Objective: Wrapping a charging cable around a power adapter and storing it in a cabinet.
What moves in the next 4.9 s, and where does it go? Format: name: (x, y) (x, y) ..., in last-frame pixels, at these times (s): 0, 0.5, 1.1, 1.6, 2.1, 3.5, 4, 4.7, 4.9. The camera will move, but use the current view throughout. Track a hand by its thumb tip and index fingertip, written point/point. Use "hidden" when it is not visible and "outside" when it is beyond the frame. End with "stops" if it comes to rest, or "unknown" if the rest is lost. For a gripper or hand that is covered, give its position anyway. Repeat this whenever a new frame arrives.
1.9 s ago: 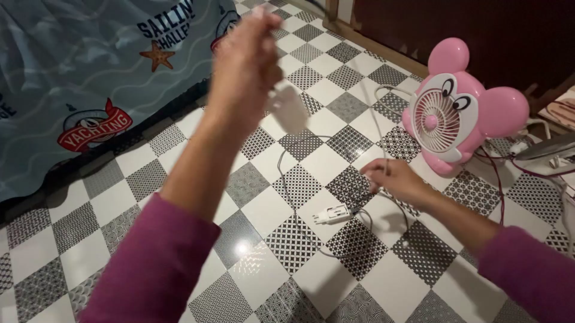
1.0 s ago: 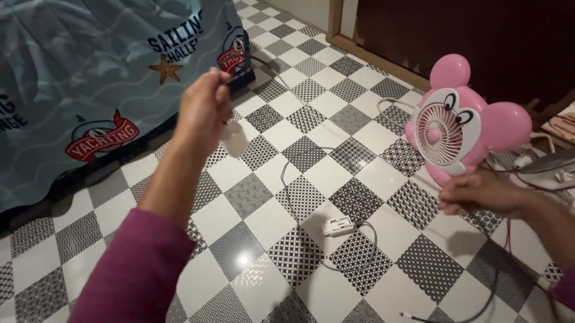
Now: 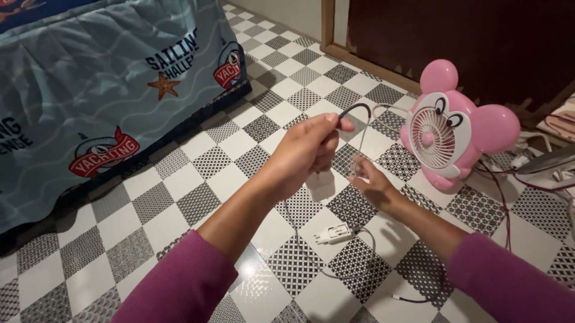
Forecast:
white power adapter with black cable: (332, 161) (306, 166) (337, 182) (346, 173) (337, 178) (351, 183) (351, 182) (354, 186) (355, 182)
left hand: (331, 116)/(351, 131) (305, 129)/(319, 137) (340, 151)/(352, 164) (339, 141)/(353, 152) (336, 149)/(345, 160) (345, 141)/(349, 160) (347, 139)/(351, 155) (352, 139)/(355, 155) (350, 133)/(364, 152)
right hand: (349, 177)/(353, 156) (339, 212)/(334, 228) (352, 157)/(357, 152) (368, 140)/(367, 143) (357, 154)/(344, 134) (364, 145)/(353, 139) (366, 141)/(351, 137) (367, 138)/(358, 135) (369, 137)/(360, 132)

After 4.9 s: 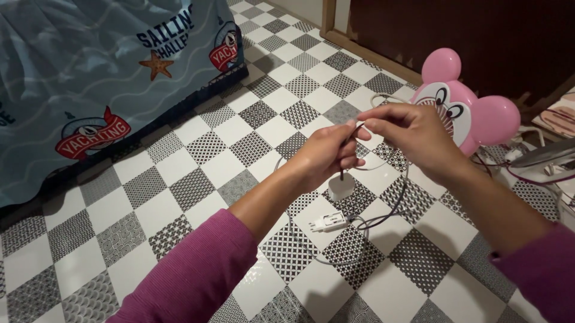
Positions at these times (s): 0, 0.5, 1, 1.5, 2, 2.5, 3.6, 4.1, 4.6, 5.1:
white power adapter with black cable: (354, 170) (352, 168) (331, 146) (335, 151) (338, 168) (336, 169) (348, 160) (347, 163) (345, 161) (293, 114)
left hand: (351, 121)/(364, 140) (351, 119)/(354, 139) (316, 93)/(318, 112) (324, 94)/(326, 114) (339, 112)/(351, 133) (343, 113)/(352, 134) (343, 101)/(366, 115) (348, 112)/(367, 126) (343, 104)/(358, 123) (254, 43)/(271, 51)
right hand: (370, 124)/(361, 120) (369, 125)/(361, 120) (378, 180)/(381, 178) (361, 173)/(357, 166) (361, 127)/(354, 112) (366, 123)/(372, 117) (376, 100)/(365, 95) (374, 117)/(362, 110) (377, 119)/(359, 119) (410, 178)/(407, 169)

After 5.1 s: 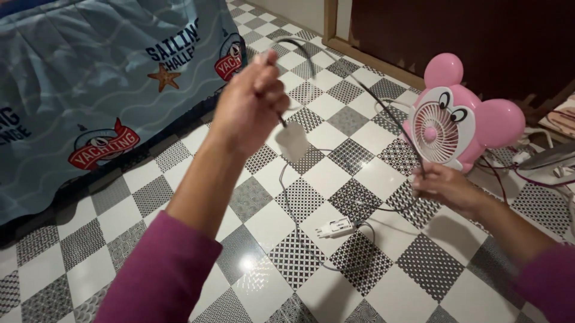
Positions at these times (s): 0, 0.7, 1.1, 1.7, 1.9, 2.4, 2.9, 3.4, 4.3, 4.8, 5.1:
white power adapter with black cable: (296, 121) (278, 141) (265, 148) (311, 152) (328, 158) (354, 156) (357, 158) (357, 155) (350, 162) stops
left hand: (259, 55)/(274, 63) (263, 95)/(276, 101) (251, 106)/(262, 112) (300, 115)/(306, 128) (325, 123)/(331, 139) (344, 124)/(352, 135) (349, 126)/(363, 136) (347, 126)/(359, 132) (347, 130)/(359, 142) stops
right hand: (415, 181)/(412, 173) (384, 218)/(383, 222) (416, 165)/(408, 171) (447, 86)/(430, 111) (445, 88)/(434, 107) (438, 117)/(432, 113) (361, 189)/(365, 180) (360, 179)/(368, 175) (362, 193)/(360, 178) stops

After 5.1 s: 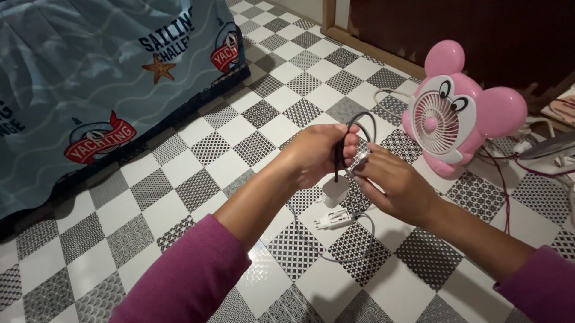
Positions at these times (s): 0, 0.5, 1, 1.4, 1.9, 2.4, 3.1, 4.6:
right hand: (359, 184)/(357, 172) (364, 186)/(358, 175) (362, 190)/(352, 179) (381, 167)/(398, 126) (380, 162)/(399, 130) (355, 185)/(354, 177) (350, 188)/(349, 178) (353, 174)/(356, 174)

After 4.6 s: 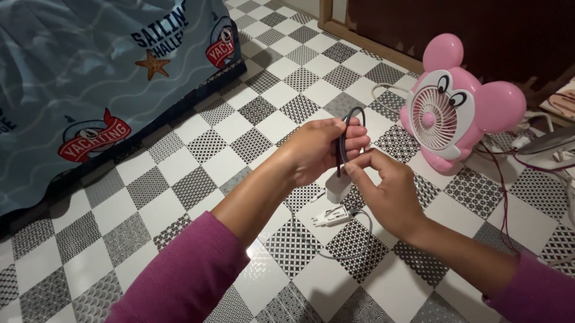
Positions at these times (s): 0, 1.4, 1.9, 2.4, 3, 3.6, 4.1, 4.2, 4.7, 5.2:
white power adapter with black cable: (345, 153) (300, 136) (298, 150) (343, 155) (357, 153) (348, 144) (349, 144) (350, 145) (354, 138) (349, 138)
left hand: (340, 117)/(356, 126) (291, 107)/(298, 108) (291, 119)/(300, 126) (336, 130)/(353, 133) (352, 123)/(367, 132) (338, 111)/(359, 115) (343, 118)/(362, 115) (346, 117)/(363, 115) (339, 108)/(356, 108) (339, 110)/(358, 106)
right hand: (349, 169)/(353, 170) (397, 187)/(396, 187) (412, 215)/(408, 214) (381, 120)/(371, 143) (399, 109)/(390, 125) (356, 164)/(367, 160) (354, 160)/(363, 163) (356, 161)/(363, 164) (374, 159)/(375, 138) (362, 157)/(365, 151)

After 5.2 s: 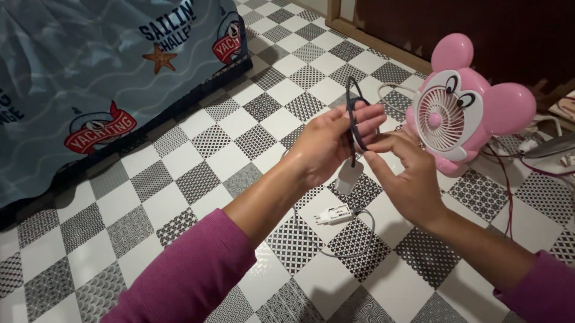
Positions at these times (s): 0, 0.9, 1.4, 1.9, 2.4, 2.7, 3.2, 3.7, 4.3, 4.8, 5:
white power adapter with black cable: (355, 136) (356, 139) (366, 135) (362, 138) (362, 144) (362, 149) (358, 151) (365, 149) (358, 145) (371, 147) (370, 146)
left hand: (346, 108)/(364, 105) (350, 111)/(366, 108) (354, 107)/(369, 108) (353, 109)/(369, 109) (354, 118)/(368, 117) (355, 123)/(368, 125) (353, 122)/(370, 123) (355, 122)/(373, 125) (350, 121)/(365, 125) (361, 122)/(377, 126) (362, 123)/(378, 126)
right hand: (368, 156)/(371, 150) (367, 158)/(367, 153) (427, 125)/(424, 116) (373, 167)/(376, 158) (373, 174)/(376, 164) (372, 179)/(372, 166) (368, 179)/(371, 166) (394, 156)/(392, 129) (397, 151)/(386, 150) (399, 155)/(390, 166) (420, 126)/(408, 136)

